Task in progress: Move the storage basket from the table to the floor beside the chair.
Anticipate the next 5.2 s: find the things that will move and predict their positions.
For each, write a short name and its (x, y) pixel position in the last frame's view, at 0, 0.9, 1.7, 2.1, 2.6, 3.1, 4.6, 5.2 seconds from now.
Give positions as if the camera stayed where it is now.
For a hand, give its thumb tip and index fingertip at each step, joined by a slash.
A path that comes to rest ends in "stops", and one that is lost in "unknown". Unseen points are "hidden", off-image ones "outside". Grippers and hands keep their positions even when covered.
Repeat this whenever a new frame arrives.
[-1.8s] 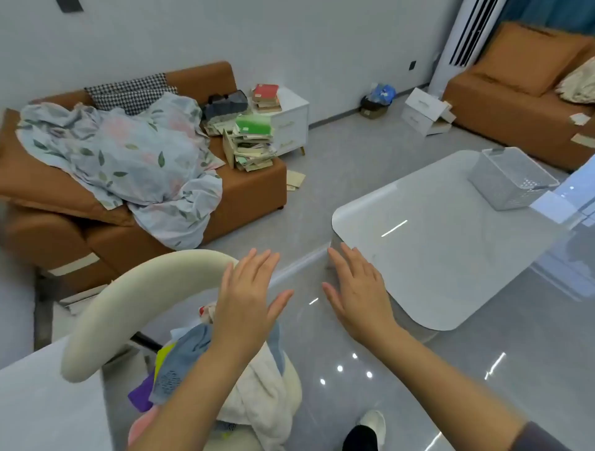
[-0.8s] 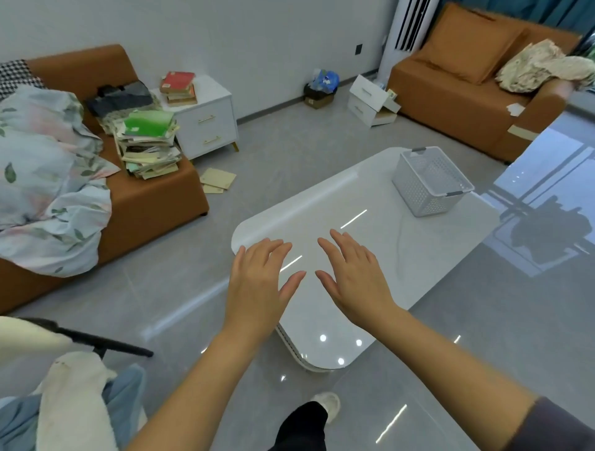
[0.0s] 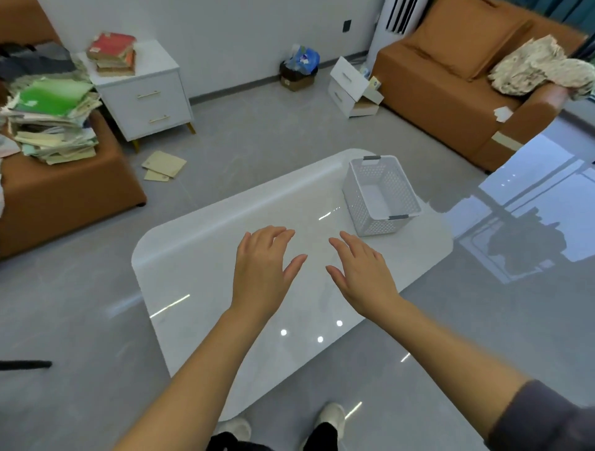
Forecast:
white plastic storage basket: (380, 194) (380, 194) (380, 196) (384, 229) (381, 238) (397, 247) outside outside
left hand: (301, 256)/(289, 237) (395, 212)/(388, 199) (385, 219)/(391, 214) (364, 203)/(349, 190) (349, 220)/(353, 229) (360, 235)/(366, 244) outside outside
right hand: (328, 263)/(332, 236) (416, 214)/(413, 224) (407, 219)/(402, 219) (428, 218)/(425, 218) (421, 216)/(418, 217) (438, 209)/(438, 218) (61, 373)/(72, 380) (11, 431)/(46, 389)

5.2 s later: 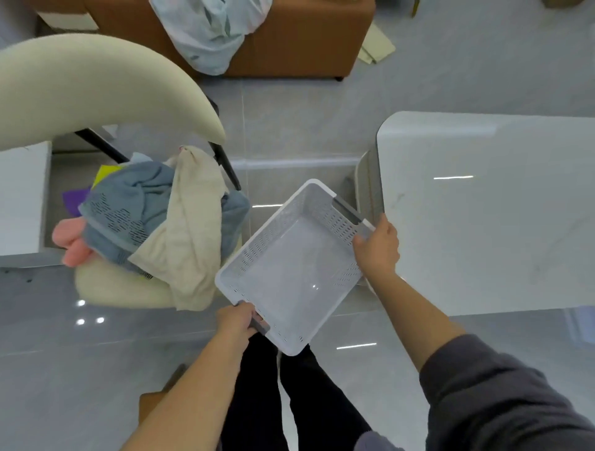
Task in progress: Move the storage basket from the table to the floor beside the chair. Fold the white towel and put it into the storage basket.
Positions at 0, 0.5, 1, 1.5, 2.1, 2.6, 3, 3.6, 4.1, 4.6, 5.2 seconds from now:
white plastic storage basket: (296, 267) (299, 244) (296, 252) (288, 256) (287, 254) (284, 252) (263, 261) stops
left hand: (252, 316)/(256, 307) (277, 299)/(278, 298) (264, 289)/(270, 289) (264, 289)/(269, 289) (261, 287)/(267, 285) (265, 286)/(268, 283) (267, 237)/(273, 238) (179, 216)/(180, 218) (140, 252)/(141, 243) (141, 248)/(138, 248) (101, 233)/(99, 235)
right hand: (357, 236)/(380, 217) (335, 269)/(334, 261) (323, 260)/(322, 258) (314, 261)/(313, 258) (311, 261)/(310, 257) (310, 263)/(318, 256) (277, 216)/(273, 211) (202, 217)/(194, 217) (165, 240)/(169, 231) (180, 237)/(177, 241) (188, 233)/(182, 233)

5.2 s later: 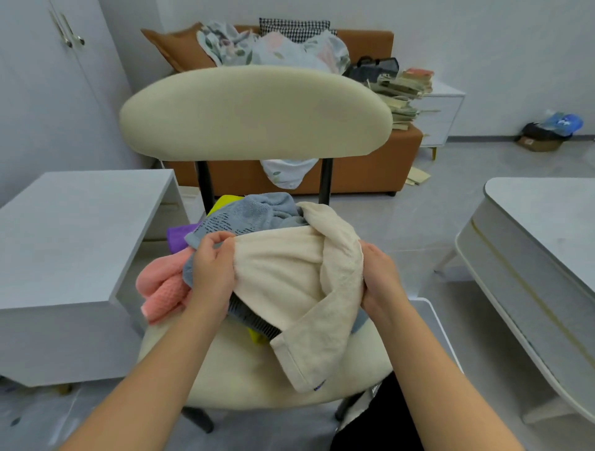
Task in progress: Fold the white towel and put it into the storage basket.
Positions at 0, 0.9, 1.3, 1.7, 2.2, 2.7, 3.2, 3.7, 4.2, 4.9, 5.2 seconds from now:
white towel with red lettering: (305, 284) (299, 289) (308, 291) (318, 290) (309, 282) (302, 284) (302, 291) (302, 285) (301, 271) (295, 273) (282, 265)
left hand: (229, 241)/(233, 236) (242, 260)/(237, 248) (299, 243)/(280, 254) (311, 229)/(314, 234) (280, 212)/(296, 212) (267, 210)/(282, 206) (269, 193)/(283, 208) (264, 163)/(290, 177) (269, 152)/(292, 161) (253, 158)/(275, 164) (221, 154)/(233, 148)
right hand: (348, 241)/(340, 242) (358, 249)/(345, 245) (346, 233)/(337, 238) (370, 241)/(360, 227) (358, 218)/(351, 211) (362, 201)/(357, 200) (355, 197)/(347, 208) (338, 192)/(319, 190) (309, 191)/(315, 172) (307, 199)/(306, 201) (308, 220)/(328, 224)

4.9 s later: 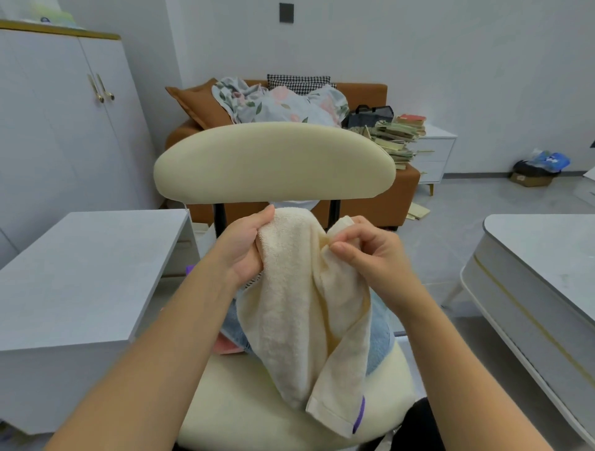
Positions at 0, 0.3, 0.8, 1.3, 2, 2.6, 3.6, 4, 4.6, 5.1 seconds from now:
white towel with red lettering: (309, 312) (297, 308) (311, 319) (299, 210) (291, 185) (290, 168) (280, 192) (280, 294) (277, 314) (277, 313)
left hand: (277, 207)/(296, 212) (249, 204)/(259, 199) (252, 237)/(253, 245) (182, 87)/(216, 88) (147, 81)/(155, 56) outside (120, 41)/(130, 14) (212, 223)/(208, 193) (231, 358)/(231, 322) (228, 344)/(235, 335)
right hand: (330, 246)/(328, 247) (332, 265)/(349, 268) (378, 233)/(377, 231) (409, 154)/(412, 138) (437, 97)/(435, 66) (452, 48)/(451, 46) (442, 50)/(426, 62) (362, 207)/(359, 203) (323, 355)/(325, 316) (349, 334)/(345, 331)

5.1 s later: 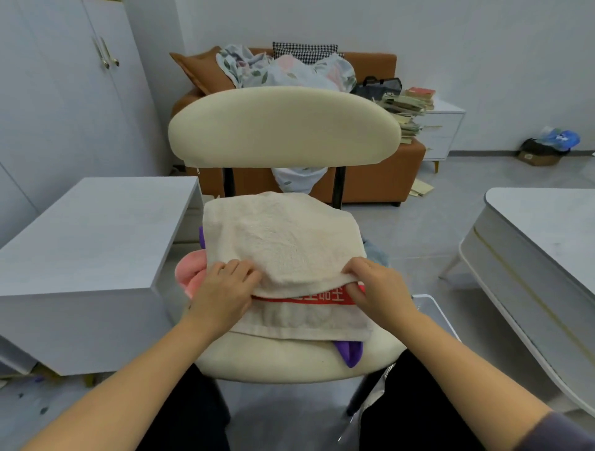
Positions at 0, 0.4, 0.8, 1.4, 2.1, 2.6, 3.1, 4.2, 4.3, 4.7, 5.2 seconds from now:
white towel with red lettering: (286, 262) (283, 269) (284, 268) (284, 267) (294, 222) (297, 115) (317, 152) (303, 177) (300, 160) (291, 129) (284, 164)
left hand: (242, 289)/(248, 282) (223, 329)/(233, 325) (229, 328)/(241, 324) (244, 337)/(243, 321) (232, 203)/(226, 200) (184, 32)/(181, 15) (182, 42)/(191, 26) (169, 61)/(170, 56) (165, 25)/(163, 12) outside (175, 13)/(179, 33)
right hand: (351, 280)/(348, 279) (356, 316)/(359, 315) (352, 335)/(358, 335) (357, 320)/(350, 319) (382, 179)/(378, 176) (436, 28)/(439, 17) outside (421, 82)/(434, 74) (433, 48)/(443, 32) (452, 19)/(445, 21) (421, 42)/(414, 50)

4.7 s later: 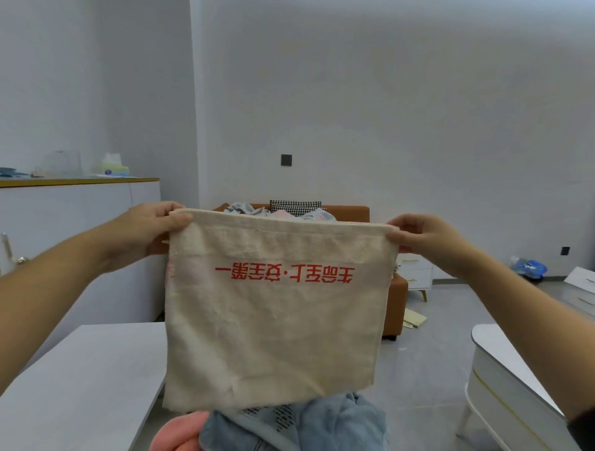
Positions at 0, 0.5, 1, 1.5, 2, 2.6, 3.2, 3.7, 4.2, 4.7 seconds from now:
white towel with red lettering: (277, 309) (271, 332) (280, 355) (296, 357) (299, 358) (275, 345) (268, 339) (274, 428) (272, 443) (273, 441)
left hand: (209, 220)/(199, 229) (201, 235)/(201, 245) (282, 241)/(279, 249) (295, 247)/(289, 254) (303, 261)/(295, 257) (200, 235)/(209, 231) (188, 244)/(189, 248) (212, 348)/(209, 355) (206, 406)/(206, 404) (194, 403)/(201, 400)
right hand: (382, 237)/(379, 237) (368, 244)/(364, 248) (298, 243)/(298, 247) (295, 249)/(292, 248) (302, 252)/(293, 249) (359, 238)/(353, 235) (366, 260)/(359, 268) (339, 348)/(338, 357) (345, 395)/(343, 390) (357, 394)/(354, 401)

